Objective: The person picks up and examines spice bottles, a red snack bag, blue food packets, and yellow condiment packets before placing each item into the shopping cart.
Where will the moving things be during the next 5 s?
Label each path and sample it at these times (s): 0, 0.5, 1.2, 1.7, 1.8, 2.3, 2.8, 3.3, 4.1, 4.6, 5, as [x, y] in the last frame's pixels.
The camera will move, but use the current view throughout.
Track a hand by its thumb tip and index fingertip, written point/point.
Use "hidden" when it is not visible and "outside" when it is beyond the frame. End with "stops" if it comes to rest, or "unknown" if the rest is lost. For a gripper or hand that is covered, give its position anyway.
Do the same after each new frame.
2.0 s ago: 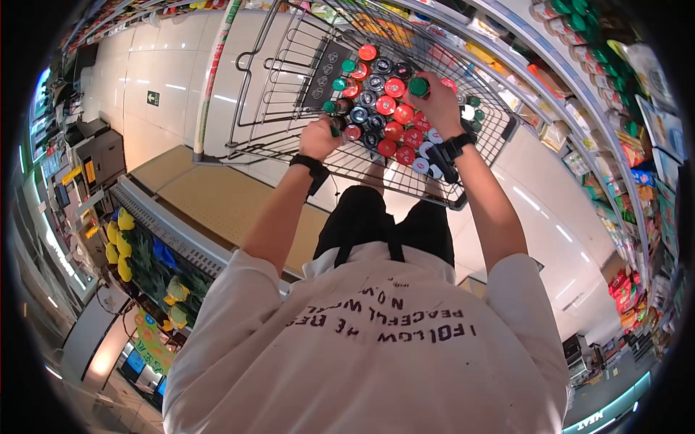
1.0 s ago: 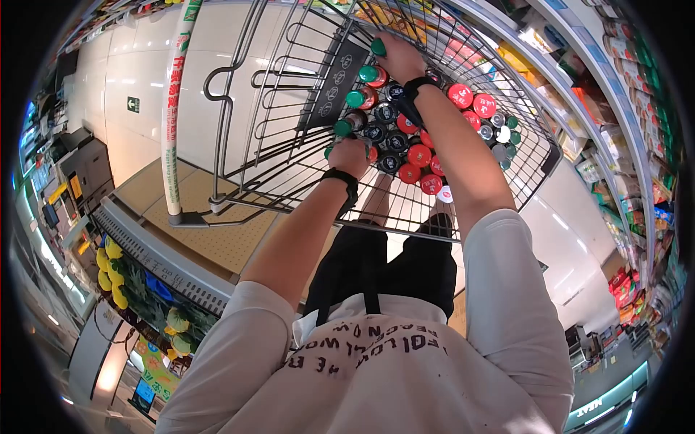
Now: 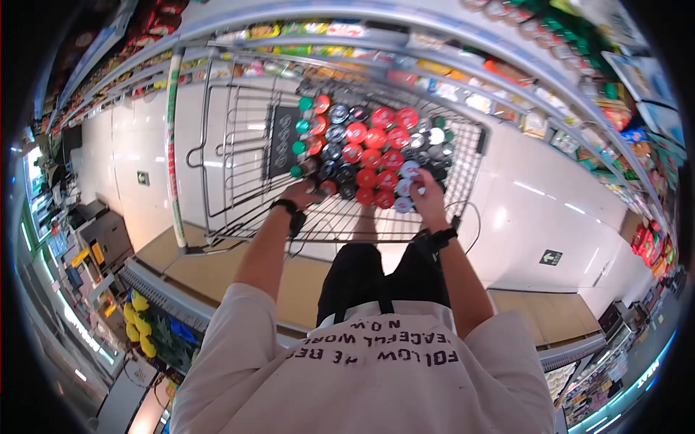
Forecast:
green-capped bottle of beige spice: hidden [581, 64] [581, 64] [583, 61] [583, 64] [595, 111] [501, 264] [447, 290] [454, 324] [456, 332] [447, 321]
green-capped bottle of brown spice: hidden [607, 94] [609, 94] [603, 95] [603, 95] [623, 149] [524, 282] [494, 316] [525, 308] [523, 310] [528, 303]
left hand: [320, 200]/[312, 188] [456, 176]/[442, 154] [595, 90]/[598, 58] [596, 74]/[585, 63] [594, 76]/[585, 65] [612, 124]/[608, 99] [517, 271]/[516, 249] [449, 318]/[440, 292] [453, 361]/[469, 333] [451, 364]/[486, 346] [444, 350]/[471, 332]
right hand: [410, 186]/[414, 171] [562, 177]/[565, 167] [606, 98]/[614, 93] [602, 97]/[611, 90] [599, 99]/[608, 91] [621, 154]/[627, 143] [545, 279]/[512, 259] [503, 310]/[470, 297] [551, 291]/[508, 300] [546, 302]/[505, 307] [548, 291]/[514, 302]

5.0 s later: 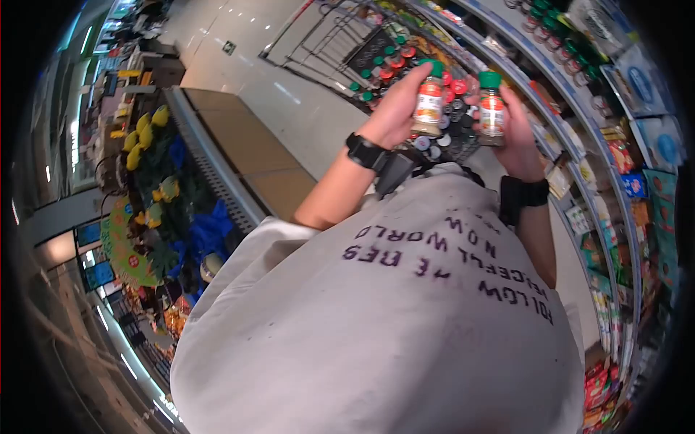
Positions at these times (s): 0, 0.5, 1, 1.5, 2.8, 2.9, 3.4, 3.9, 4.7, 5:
green-capped bottle of beige spice: [429, 99] [407, 96] [406, 100] [404, 101] [390, 117] [380, 113] [365, 100] [384, 116] [395, 130] [396, 131]
green-capped bottle of brown spice: [491, 109] [479, 115] [477, 112] [474, 113] [465, 136] [460, 140] [435, 137] [410, 116] [408, 124] [408, 122]
left hand: [424, 62]/[444, 83] [405, 52]/[432, 69] [411, 59]/[428, 66] [400, 62]/[426, 78] [384, 78]/[405, 92] [381, 79]/[390, 82] [359, 67]/[355, 57] [380, 79]/[377, 71] [382, 88]/[378, 79] [380, 89]/[379, 79]
right hand: [502, 87]/[478, 89] [512, 89]/[483, 82] [502, 87]/[480, 87] [495, 91]/[474, 91] [459, 109]/[449, 108] [451, 107]/[442, 102] [403, 88]/[418, 79] [398, 72]/[408, 69] [390, 79]/[394, 68] [392, 79]/[398, 67]

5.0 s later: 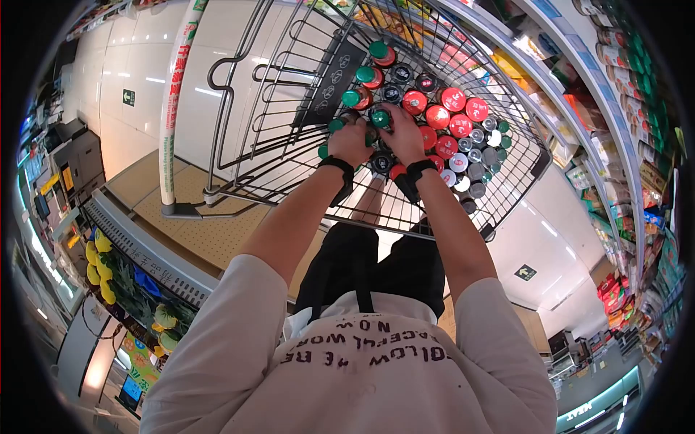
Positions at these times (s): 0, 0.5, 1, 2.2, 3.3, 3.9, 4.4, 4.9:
green-capped bottle of beige spice: [369, 135] [464, 224] stops
green-capped bottle of brown spice: [379, 117] [477, 208] stops
metal shopping cart: [367, 117] [367, 117] [404, 123] [439, 156] [460, 178] [480, 198] stops
left hand: [369, 152]/[360, 132] [357, 131]/[346, 122] [174, 161]/[160, 144] [253, 214]/[209, 178] [321, 291]/[287, 274] [368, 311]/[341, 310] [585, 351]/[597, 336] [632, 308]/[637, 290]
right hand: [382, 129]/[387, 105] [443, 199]/[448, 187] [445, 250]/[446, 232] [476, 294]/[483, 281] [536, 302]/[530, 297] [555, 303]/[554, 295] [592, 310]/[592, 301] [614, 291]/[614, 281]

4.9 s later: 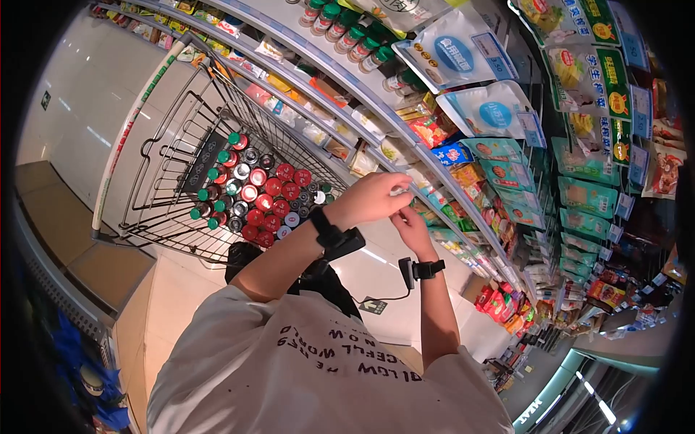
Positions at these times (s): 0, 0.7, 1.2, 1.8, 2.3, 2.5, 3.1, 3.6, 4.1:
red snack bag: [431, 130] [431, 130] [426, 126] [435, 130] [429, 136] [424, 144] [367, 239] [311, 293] [364, 379]
left hand: [406, 196]/[407, 179] [420, 119]/[419, 105] [417, 120]/[414, 114] [434, 136]/[430, 116] [425, 139]/[422, 132] [425, 146]/[422, 140] [377, 239]/[375, 225] [281, 277]/[296, 269] [360, 406]/[367, 378]
right hand: [393, 215]/[389, 205] [430, 126]/[435, 110] [436, 133]/[443, 119] [441, 143]/[442, 133] [433, 166]/[440, 152] [432, 185]/[438, 170] [394, 275]/[382, 261] [330, 326]/[320, 315] [385, 407]/[365, 397]

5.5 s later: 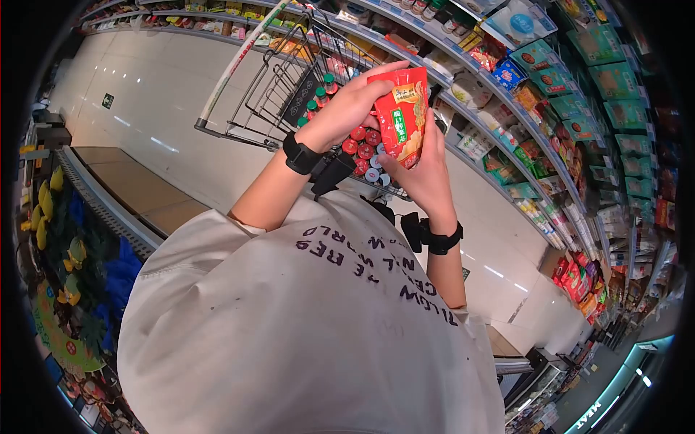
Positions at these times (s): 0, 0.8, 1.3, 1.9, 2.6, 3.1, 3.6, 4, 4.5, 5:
red snack bag: [401, 116] [379, 120] [382, 125] [386, 132] [392, 128] [389, 131] [384, 140] [396, 131] [364, 147] [368, 129]
left hand: [395, 81]/[409, 67] [386, 90]/[388, 73] [380, 88]/[382, 77] [380, 98]/[390, 95] [388, 110]/[392, 110] [389, 113]/[388, 110] [390, 119]/[390, 116] [392, 109]/[392, 103] [363, 117]/[361, 120] [342, 123]/[344, 122]
right hand: [381, 159]/[433, 114] [378, 136]/[373, 116] [416, 135]/[392, 129] [417, 141]/[402, 132] [393, 146]/[431, 117] [385, 145]/[429, 112] [392, 150]/[406, 125] [406, 132]/[398, 120] [385, 157]/[380, 148] [389, 132]/[386, 131]

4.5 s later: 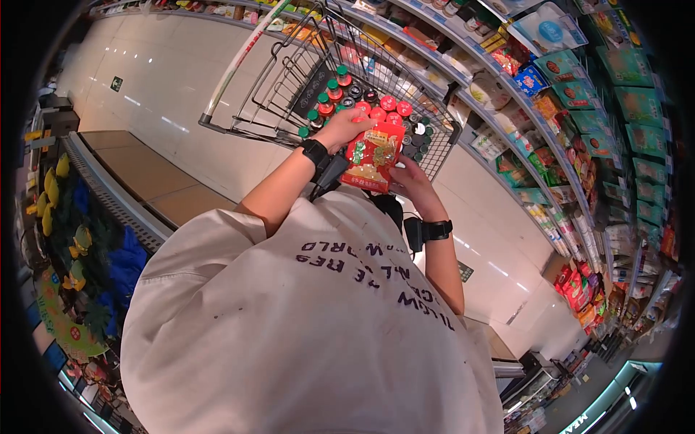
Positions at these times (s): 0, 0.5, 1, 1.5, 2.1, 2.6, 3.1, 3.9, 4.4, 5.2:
red snack bag: [374, 155] [380, 129] [362, 95] [363, 93] [363, 93] [363, 93] [363, 93] hidden hidden hidden
blue food packet: [530, 80] [530, 80] [530, 80] [530, 80] [530, 80] [526, 85] [509, 152] [376, 139] [358, 150] [448, 131]
blue food packet: hidden hidden hidden hidden hidden hidden [516, 139] [436, 149] [445, 152] [531, 177]
left hand: [375, 121]/[373, 124] [353, 121]/[355, 119] [371, 124]/[365, 116] [393, 129]/[394, 112] [522, 91]/[516, 76] [519, 87]/[518, 80] [501, 148]/[498, 142] [372, 143]/[367, 119] [362, 160]/[349, 114] [439, 111]/[467, 129]
right hand: [394, 167]/[391, 155] [401, 134]/[398, 132] [372, 98]/[373, 94] [404, 97]/[402, 94] [532, 103]/[533, 100] [526, 92]/[531, 90] [512, 159]/[509, 150] [440, 157]/[437, 146] [446, 163]/[455, 139] [544, 177]/[520, 160]

